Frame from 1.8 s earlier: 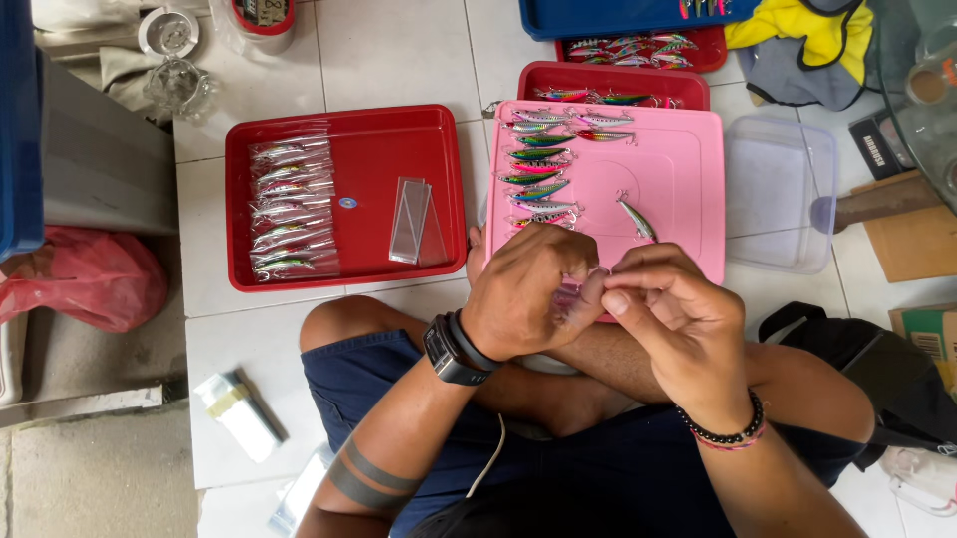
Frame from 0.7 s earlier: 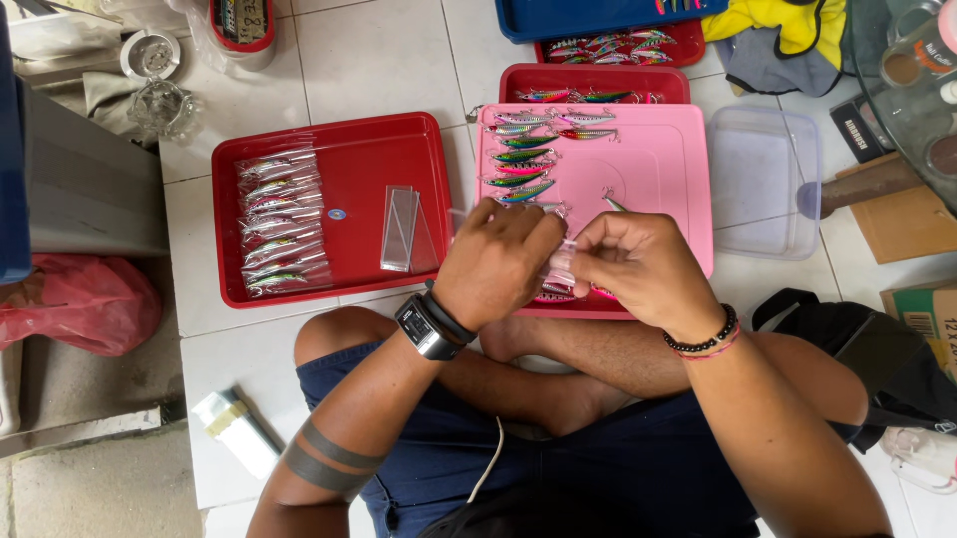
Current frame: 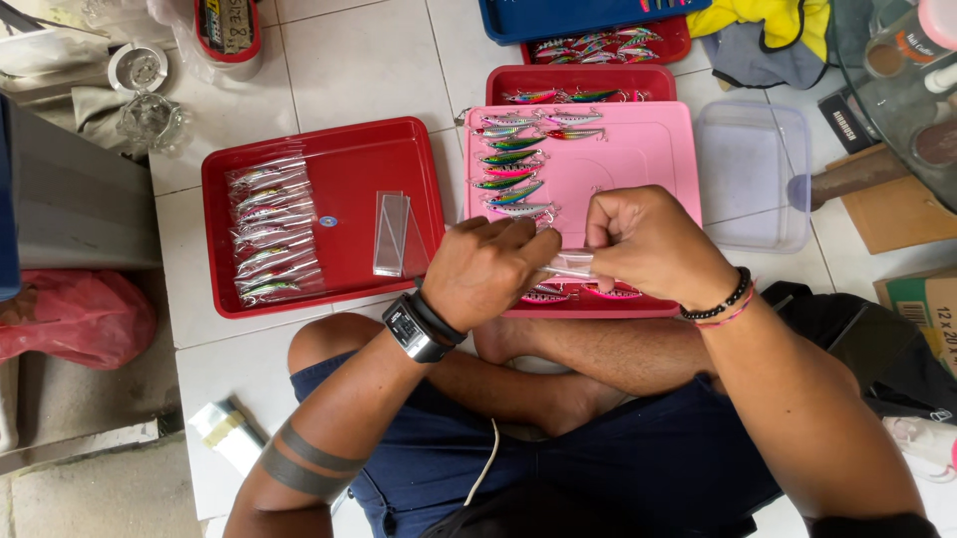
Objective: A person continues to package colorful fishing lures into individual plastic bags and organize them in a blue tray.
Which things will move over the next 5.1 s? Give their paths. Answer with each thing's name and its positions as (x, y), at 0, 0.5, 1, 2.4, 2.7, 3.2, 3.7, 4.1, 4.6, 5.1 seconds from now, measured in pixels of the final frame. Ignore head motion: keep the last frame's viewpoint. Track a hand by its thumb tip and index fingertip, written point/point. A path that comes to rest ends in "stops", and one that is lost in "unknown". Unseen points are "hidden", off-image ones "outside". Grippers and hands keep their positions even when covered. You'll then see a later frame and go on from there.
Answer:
blue and yellow fishing lure: (608, 213) (612, 212) (626, 219) (727, 227) (756, 230) (780, 243) (770, 240) (716, 256) (740, 225) (626, 246)
clear plastic bag: (559, 265) (526, 261) (517, 251) (530, 263) (530, 263) (538, 273) (547, 289) (551, 290) (549, 285) (579, 283)
left hand: (556, 262)/(541, 253) (546, 261)/(521, 252) (532, 258)/(505, 245) (547, 270)/(502, 256) (550, 276)/(507, 260) (557, 285)/(519, 267) (563, 309)/(525, 282) (562, 308)/(529, 279) (577, 297)/(525, 279) (606, 299)/(555, 255)
right hand: (586, 263)/(594, 259) (630, 231)/(648, 217) (638, 228)/(645, 206) (834, 228)/(846, 187) (859, 241)/(883, 192) (871, 257)/(905, 221) (874, 249)/(889, 199) (817, 256)/(835, 220) (859, 218)/(874, 177) (703, 210)/(737, 191)

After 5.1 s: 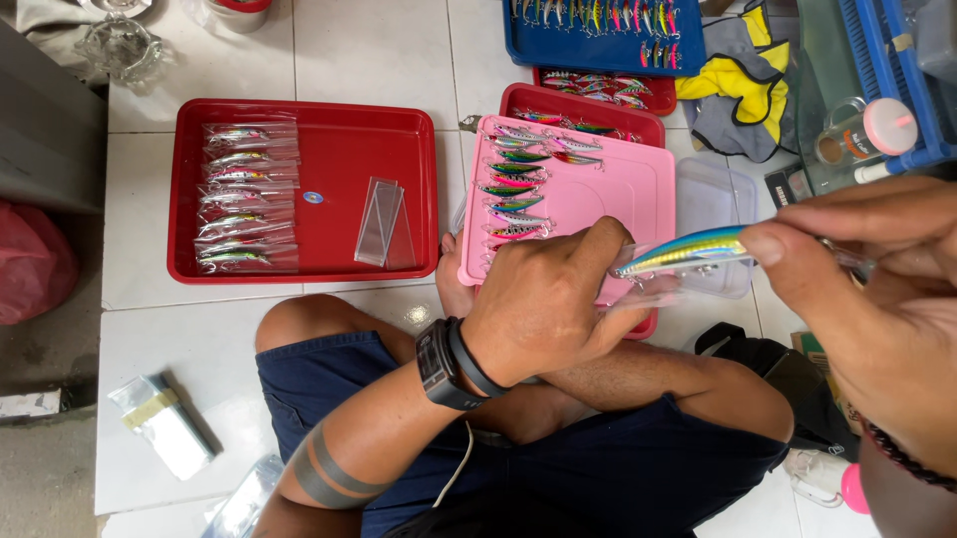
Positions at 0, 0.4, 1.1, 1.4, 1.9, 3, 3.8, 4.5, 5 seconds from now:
blue and yellow fishing lure: (710, 247) (696, 236) (714, 254) (719, 267) (715, 268) (675, 304) (644, 208) (482, 166) (282, 212)
clear plastic bag: (636, 279) (635, 283) (646, 290) (653, 304) (665, 303) (670, 315) (673, 177) (483, 127) (285, 201)
left hand: (665, 296)/(611, 252) (674, 299)/(634, 238) (668, 321)/(621, 257) (690, 352)/(637, 262) (707, 343)/(647, 270) (683, 357)/(662, 290) (723, 238)/(696, 185) (497, 130)/(510, 77) (328, 185)/(326, 172)
right hand: (757, 230)/(791, 217) (710, 230)/(762, 211) (742, 262)/(795, 235) (751, 279)/(809, 244) (731, 268)/(793, 239) (720, 300)/(746, 286) (665, 193)/(636, 204) (506, 99)/(518, 90) (338, 177)/(345, 172)

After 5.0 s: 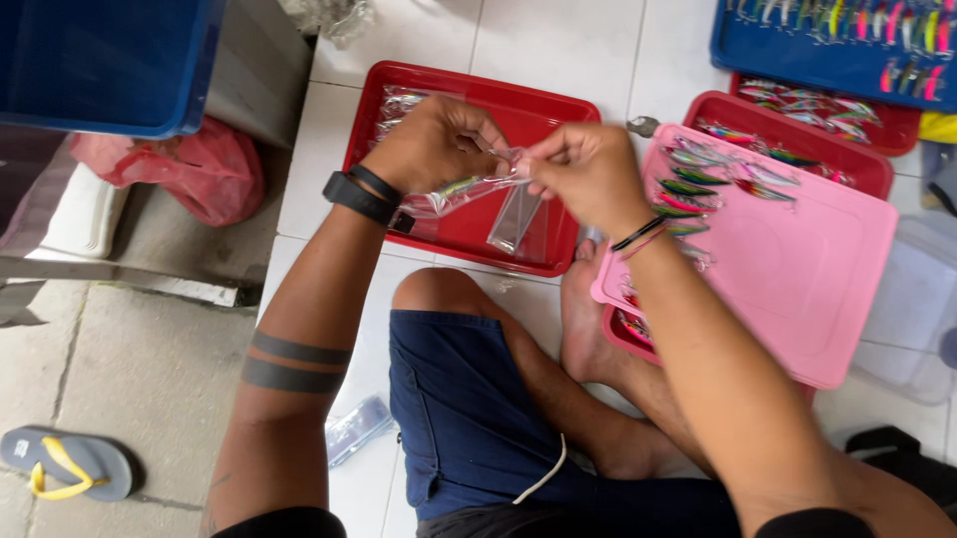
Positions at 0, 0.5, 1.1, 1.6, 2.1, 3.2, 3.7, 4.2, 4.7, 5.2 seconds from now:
blue and yellow fishing lure: (456, 187) hidden hidden (502, 115) stops
clear plastic bag: (471, 182) (426, 206) (502, 113) (510, 118) stops
clear plastic bag: (520, 221) (520, 221) (520, 221) (533, 192) (539, 181) (658, 280) (617, 262) (772, 283) (716, 290) (791, 276)
left hand: (508, 172)/(510, 159) (417, 200)/(425, 203) (508, 118)/(523, 108) (535, 222)/(519, 190) (533, 210)/(520, 195) (658, 303)/(648, 267) (579, 202)/(582, 191) (697, 331)/(691, 308) (713, 342)/(693, 309) (773, 368)/(777, 352)
right hand: (519, 165)/(527, 162) (504, 267)/(502, 247) (564, 323)/(563, 305) (562, 346)/(561, 329) (575, 361)/(573, 345) (686, 267)/(708, 226) (642, 325)/(640, 311) (708, 332)/(749, 302) (776, 324)/(803, 310) (772, 367)/(782, 340)

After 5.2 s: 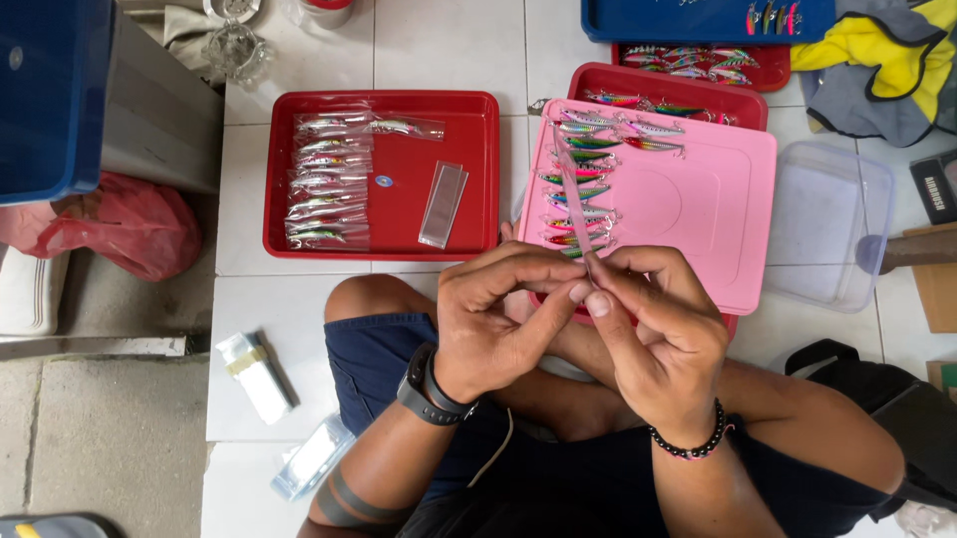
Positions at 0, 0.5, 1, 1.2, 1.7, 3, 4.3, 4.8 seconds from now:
clear plastic bag: (573, 202) (571, 219) (595, 238) (616, 236) (571, 261) (527, 309) (569, 295) (487, 265)
left hand: (586, 288)/(581, 272) (582, 288)/(583, 285) (576, 291)/(574, 276) (563, 278)/(564, 269) (535, 305)/(541, 271) (555, 306)/(556, 299) (575, 310)/(551, 284) (496, 288)/(478, 261)
right hand: (599, 290)/(599, 263) (604, 299)/(601, 279) (589, 294)/(591, 289) (589, 276)/(586, 279) (557, 312)/(550, 296) (540, 325)/(559, 317) (571, 305)/(591, 299) (631, 146)/(627, 126)

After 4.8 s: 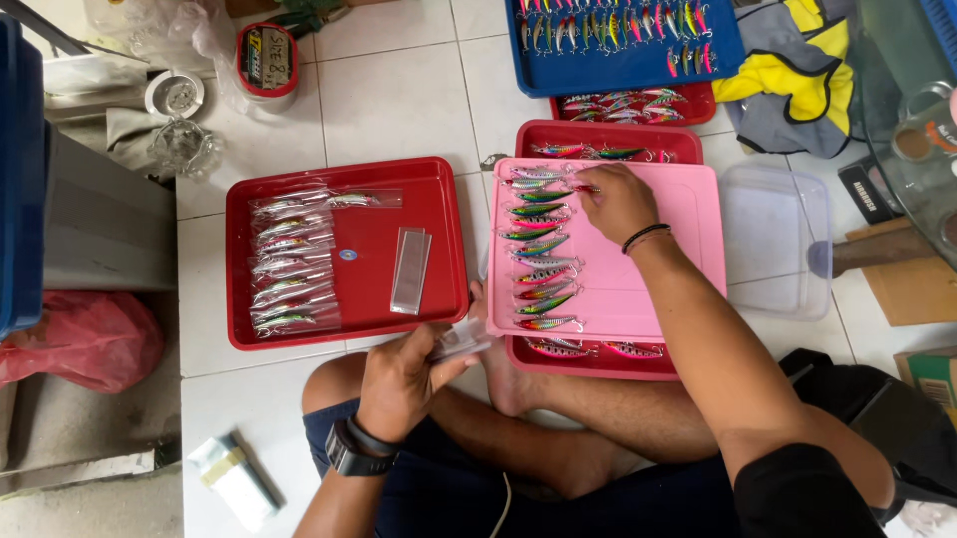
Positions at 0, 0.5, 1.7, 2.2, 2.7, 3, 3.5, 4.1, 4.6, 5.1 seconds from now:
red-headed silver fishing lure: (586, 188) (658, 222) (804, 353) (697, 388) (673, 355) (681, 352) (681, 369) (646, 402) (667, 409) (617, 451)
clear plastic bag: (459, 341) (486, 350) (567, 421) (585, 432) (605, 395) (595, 397) (616, 420) (632, 436) (628, 455) (661, 465)
left hand: (471, 363)/(450, 337) (501, 380)/(467, 342) (599, 456)/(544, 384) (625, 477)/(553, 391) (646, 441)/(578, 365) (651, 466)/(577, 338) (601, 455)/(606, 385) (621, 480)/(635, 380) (627, 507)/(642, 391) (637, 502)/(663, 397)
right hand: (583, 196)/(576, 178) (650, 206)/(657, 191) (922, 352)/(926, 313) (760, 397)/(859, 384) (713, 347)/(814, 338) (754, 344)/(848, 370) (786, 394)/(797, 369) (778, 403)/(755, 388) (788, 409)/(810, 415) (772, 480)/(714, 423)

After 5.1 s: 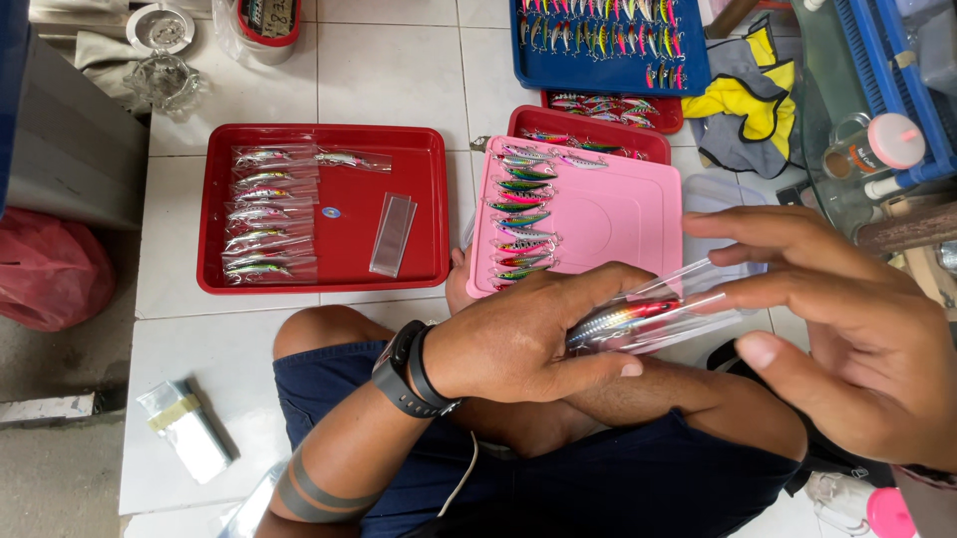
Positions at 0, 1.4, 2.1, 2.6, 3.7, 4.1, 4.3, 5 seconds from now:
red-headed silver fishing lure: (622, 318) (440, 267) (370, 194) (350, 173) stops
clear plastic bag: (665, 309) (466, 255) (377, 195) (357, 173) (365, 174) stops
clear plastic bag: (393, 235) (393, 235) (393, 235) (393, 235) (395, 222) (500, 271) (529, 281) (614, 270)
left hand: (632, 369)/(656, 292) (498, 265)/(501, 255) (367, 218)/(366, 196) (350, 183)/(356, 163) (398, 233)/(391, 230) (470, 313)/(507, 262) (515, 286)/(520, 284) (588, 322)/(591, 306)
right hand: (744, 335)/(700, 300) (502, 246)/(500, 244) (410, 210)/(416, 193) (422, 318)/(425, 286) (474, 349)/(477, 315) (504, 281)/(526, 241) (529, 296)/(549, 268) (595, 324)/(608, 310)

